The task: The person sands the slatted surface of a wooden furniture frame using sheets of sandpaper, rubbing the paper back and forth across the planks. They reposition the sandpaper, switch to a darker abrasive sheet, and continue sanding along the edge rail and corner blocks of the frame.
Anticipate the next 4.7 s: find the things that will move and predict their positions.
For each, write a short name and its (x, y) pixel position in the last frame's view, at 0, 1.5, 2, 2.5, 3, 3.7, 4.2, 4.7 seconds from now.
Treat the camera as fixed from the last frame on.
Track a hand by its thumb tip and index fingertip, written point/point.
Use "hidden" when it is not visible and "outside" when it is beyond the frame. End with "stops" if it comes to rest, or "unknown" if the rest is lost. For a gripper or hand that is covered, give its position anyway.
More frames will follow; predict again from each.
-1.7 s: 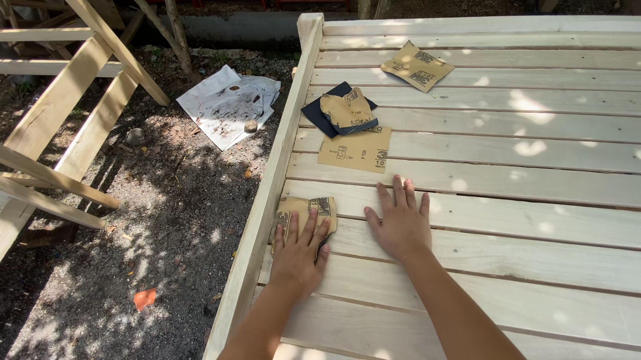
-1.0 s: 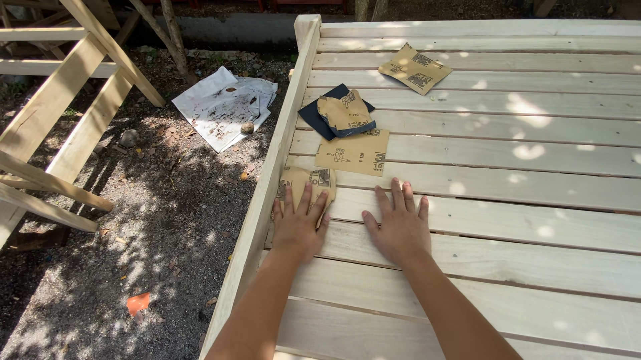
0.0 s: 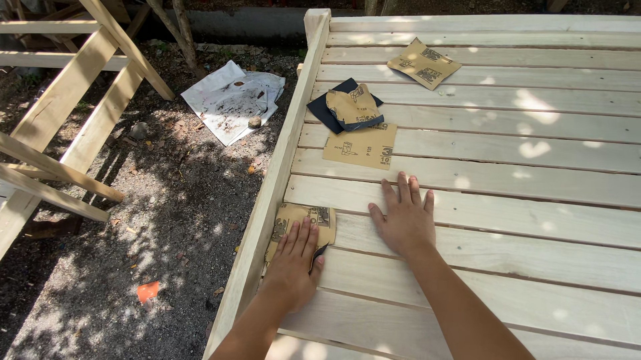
tan sandpaper sheet with dark grit side: (301, 231) (311, 171) (306, 193) (314, 235) (322, 246) (327, 261) (337, 190) (330, 185)
left hand: (320, 254)/(311, 223) (338, 187)/(331, 165) (343, 208)/(335, 183) (351, 253)/(348, 221) (359, 274)/(349, 238) (365, 282)/(353, 243) (375, 200)/(359, 174) (363, 198)/(353, 174)
right hand: (372, 205)/(387, 179) (372, 207)/(387, 180) (371, 207)/(386, 179) (370, 206)/(385, 179) (369, 203)/(383, 178) (389, 208)/(403, 183) (396, 207)/(410, 183) (389, 207)/(404, 184)

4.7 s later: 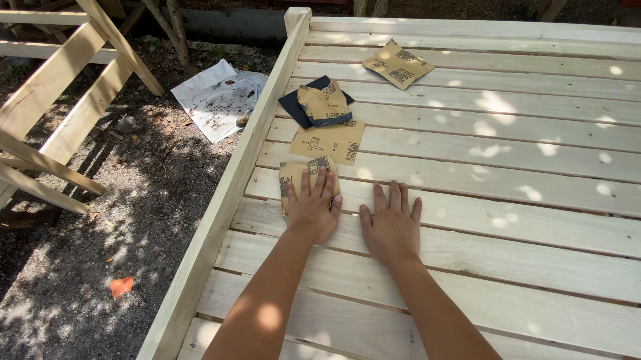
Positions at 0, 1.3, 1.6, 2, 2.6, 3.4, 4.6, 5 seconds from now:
tan sandpaper sheet with dark grit side: (307, 183) (336, 200) (347, 217) (362, 186) (284, 189) (260, 226) (269, 232) (281, 178)
left hand: (339, 198)/(331, 173) (369, 221)/(364, 194) (375, 248)/(372, 216) (394, 208)/(390, 182) (315, 204)/(309, 181) (287, 245)/(281, 216) (287, 260)/(289, 231) (308, 192)/(307, 168)
right hand: (364, 206)/(381, 185) (393, 218)/(402, 195) (401, 216)/(412, 193) (409, 211)/(421, 191) (362, 217)/(379, 191) (335, 211)/(351, 186) (338, 206)/(354, 181) (339, 209)/(356, 183)

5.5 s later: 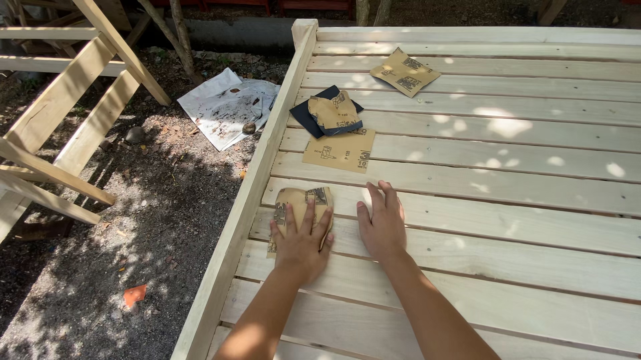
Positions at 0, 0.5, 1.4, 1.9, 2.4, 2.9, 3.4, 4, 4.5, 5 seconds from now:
tan sandpaper sheet with dark grit side: (301, 217) (329, 234) (388, 211) (359, 269) (283, 317) (258, 355) (281, 324) (292, 283) (308, 309) (307, 343)
left hand: (330, 236)/(329, 210) (355, 259)/(356, 230) (417, 235)/(416, 210) (375, 304)/(367, 300) (221, 317)/(219, 289) (181, 333)/(189, 308) (208, 313)/(214, 292) (224, 301)/(220, 273) (229, 297)/(229, 267) (229, 306)/(236, 276)
right hand: (360, 205)/(370, 185) (428, 228)/(444, 205) (425, 224)/(430, 198) (381, 297)/(370, 262) (286, 352)/(266, 308) (216, 344)/(232, 303) (233, 321)/(259, 280) (244, 274)/(271, 242) (257, 292)/(283, 262) (259, 313)/(286, 285)

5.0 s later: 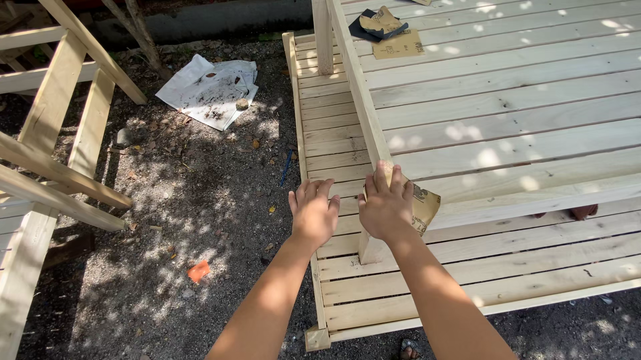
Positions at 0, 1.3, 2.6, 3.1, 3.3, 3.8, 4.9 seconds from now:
tan sandpaper sheet with dark grit side: (406, 202) (407, 212) (394, 204) (385, 186) (390, 196) (391, 199) (378, 165)
left hand: (338, 198)/(331, 178) (347, 183)/(328, 167) (336, 188)/(311, 181) (337, 188)/(312, 182) (340, 187)/(315, 180) (347, 184)/(323, 171) (344, 188)/(318, 177)
right hand: (361, 197)/(371, 174) (365, 204)/(373, 177) (360, 188)/(372, 161) (363, 171)/(374, 158) (364, 173)/(372, 159) (359, 176)/(371, 154) (354, 163)/(360, 141)

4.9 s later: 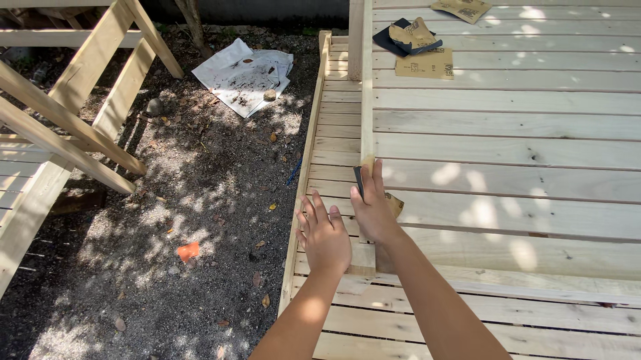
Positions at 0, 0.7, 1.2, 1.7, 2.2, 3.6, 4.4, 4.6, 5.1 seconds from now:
tan sandpaper sheet with dark grit side: (378, 192) (383, 178) (380, 183) (380, 191) (379, 198) (383, 171) (388, 222) (383, 170) (379, 198)
left hand: (335, 208)/(313, 190) (334, 209)/(314, 192) (334, 209)/(312, 191) (335, 210)/(315, 193) (345, 209)/(328, 185) (335, 203)/(310, 180) (335, 206)/(311, 182) (336, 205)/(312, 182) (340, 206)/(316, 182)
right hand: (351, 184)/(365, 161) (359, 170)/(364, 163) (362, 174)/(365, 172) (364, 184)/(366, 181) (362, 188)/(376, 172) (346, 174)/(355, 153) (350, 231)/(353, 201) (345, 165)/(356, 143) (349, 193)/(360, 168)

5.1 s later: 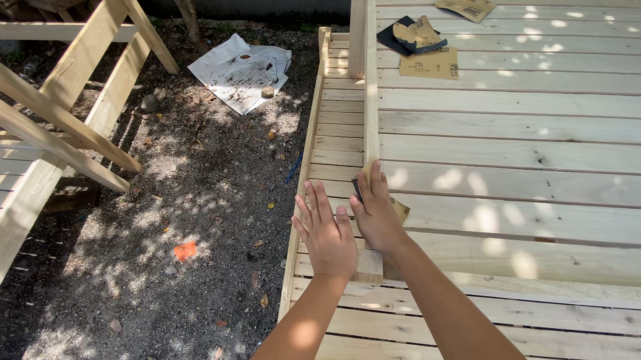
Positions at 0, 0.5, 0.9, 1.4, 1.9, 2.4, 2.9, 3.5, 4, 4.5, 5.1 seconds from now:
tan sandpaper sheet with dark grit side: (381, 199) (379, 218) (386, 186) (381, 186) (379, 176) (380, 167) (386, 161) (397, 217) (401, 251) (402, 273) (409, 255)
left hand: (341, 207)/(317, 182) (340, 209)/(315, 184) (341, 208)/(317, 183) (341, 206)/(316, 182) (341, 206)/(314, 182) (339, 205)/(314, 182) (336, 204)/(311, 181) (320, 202)/(298, 187) (342, 205)/(322, 178) (360, 202)/(339, 180) (340, 201)/(320, 182)
right hand: (350, 194)/(361, 168) (349, 216)/(359, 187) (349, 183)/(360, 157) (365, 175)/(380, 161) (365, 170)/(378, 154) (360, 158)/(365, 146) (348, 158)/(358, 138) (353, 216)/(365, 189) (364, 244)/(384, 215) (366, 267)/(388, 235) (364, 237)/(388, 207)

